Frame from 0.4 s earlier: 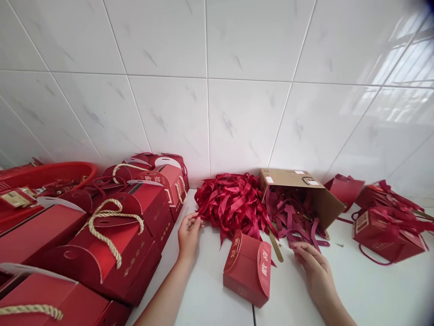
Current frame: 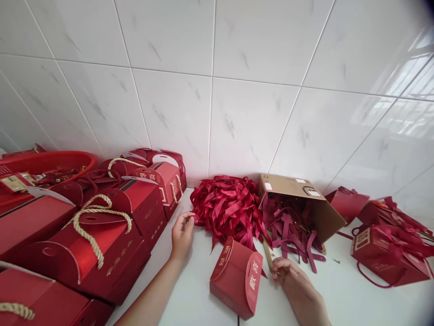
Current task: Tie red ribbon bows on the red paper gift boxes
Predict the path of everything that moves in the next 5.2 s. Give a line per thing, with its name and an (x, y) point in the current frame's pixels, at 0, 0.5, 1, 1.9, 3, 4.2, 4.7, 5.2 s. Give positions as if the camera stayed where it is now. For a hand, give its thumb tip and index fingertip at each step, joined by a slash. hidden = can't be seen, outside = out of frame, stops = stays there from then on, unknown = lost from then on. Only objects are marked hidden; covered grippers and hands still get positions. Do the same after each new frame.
red satin ribbon: hidden hidden hidden outside (264, 300) hidden outside hidden
left hand: (195, 218)/(195, 217) (193, 213)/(191, 208) (194, 206)/(176, 187) outside/(236, 236) (192, 320)/(201, 270) unknown
right hand: (292, 268)/(277, 270) (273, 277)/(265, 282) (276, 278)/(270, 279) outside (366, 279)/(333, 267) unknown

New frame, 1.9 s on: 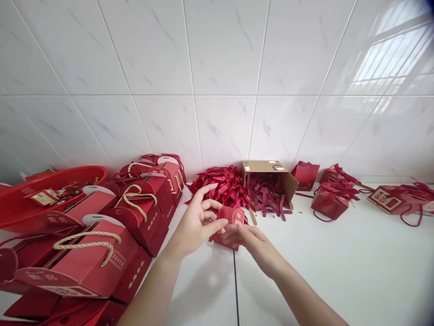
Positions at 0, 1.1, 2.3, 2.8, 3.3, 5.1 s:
small red paper gift box: (229, 226) (229, 226) (229, 226) (229, 226) (229, 226) (228, 235)
red satin ribbon: (224, 227) (232, 209) hidden (286, 271) (302, 279) (272, 259)
left hand: (226, 217)/(217, 186) (199, 212)/(201, 200) unknown
right hand: (238, 222)/(225, 236) (278, 195)/(268, 196) unknown

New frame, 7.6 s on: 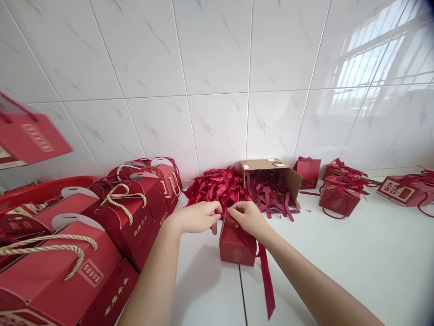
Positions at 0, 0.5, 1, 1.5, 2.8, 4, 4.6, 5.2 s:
small red paper gift box: (238, 240) (238, 238) (236, 239) (236, 238) (236, 238) (236, 238) (243, 242) (256, 267)
red satin ribbon: (256, 241) (236, 217) (239, 218) (238, 218) (236, 218) (235, 220) (240, 224) (253, 243)
left hand: (223, 218)/(221, 221) (175, 168)/(172, 173) (221, 217)/(218, 213) (229, 217)/(218, 221) (209, 217)/(195, 223) (188, 184)/(184, 180) (202, 173)/(202, 168) (205, 182)/(209, 182)
right hand: (230, 210)/(230, 220) (249, 210)/(252, 214) (253, 235)/(256, 221) (253, 216)/(257, 221) (281, 225)/(277, 228) (279, 173)/(277, 167) (294, 165)/(286, 167) (311, 166)/(308, 165)

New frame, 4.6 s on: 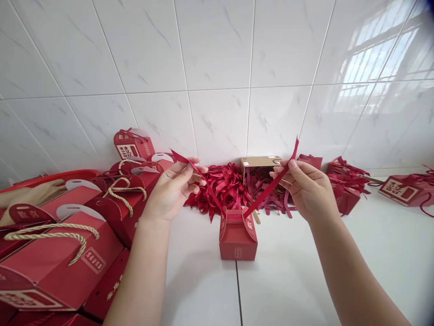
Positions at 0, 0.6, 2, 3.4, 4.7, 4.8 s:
small red paper gift box: (238, 235) (249, 258) (246, 256) (243, 280) (245, 273) (244, 272)
red satin ribbon: (235, 218) (245, 236) (245, 235) (240, 240) (237, 237) (238, 236)
left hand: (198, 167)/(198, 163) (199, 176)/(204, 176) (232, 181)/(232, 165) (165, 233)/(176, 228) (230, 239)/(221, 228) (231, 241)/(220, 235)
right hand: (291, 162)/(283, 164) (307, 163)/(304, 162) (258, 187)/(253, 185) (335, 241)/(344, 254) (246, 251)/(246, 241) (247, 252)/(251, 233)

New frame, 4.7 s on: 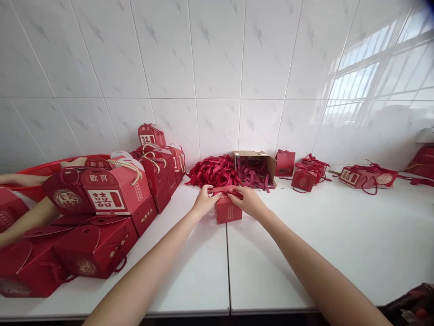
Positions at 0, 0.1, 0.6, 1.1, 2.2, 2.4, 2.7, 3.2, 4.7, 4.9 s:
small red paper gift box: (229, 206) (228, 206) (226, 204) (224, 211) (224, 206) (224, 206) (224, 206) (227, 207) (226, 208) (251, 207)
red satin ribbon: (225, 190) (226, 190) (227, 195) (226, 197) (225, 199) (228, 197) (227, 195) (224, 195) (227, 194) (247, 194)
left hand: (220, 192)/(215, 189) (221, 192)/(214, 192) (208, 209)/(207, 209) (220, 197)/(228, 195) (213, 191)/(207, 198) (213, 189)/(211, 191) (221, 196)/(222, 191) (217, 193)/(217, 196) (226, 190)/(225, 189) (215, 185)/(214, 188)
right hand: (230, 194)/(231, 193) (230, 195)/(235, 189) (246, 191)/(253, 196) (223, 195)/(229, 199) (244, 200)/(244, 192) (245, 197)/(243, 190) (230, 189)/(227, 187) (227, 196)/(225, 197) (235, 212)/(227, 180) (257, 206)/(243, 180)

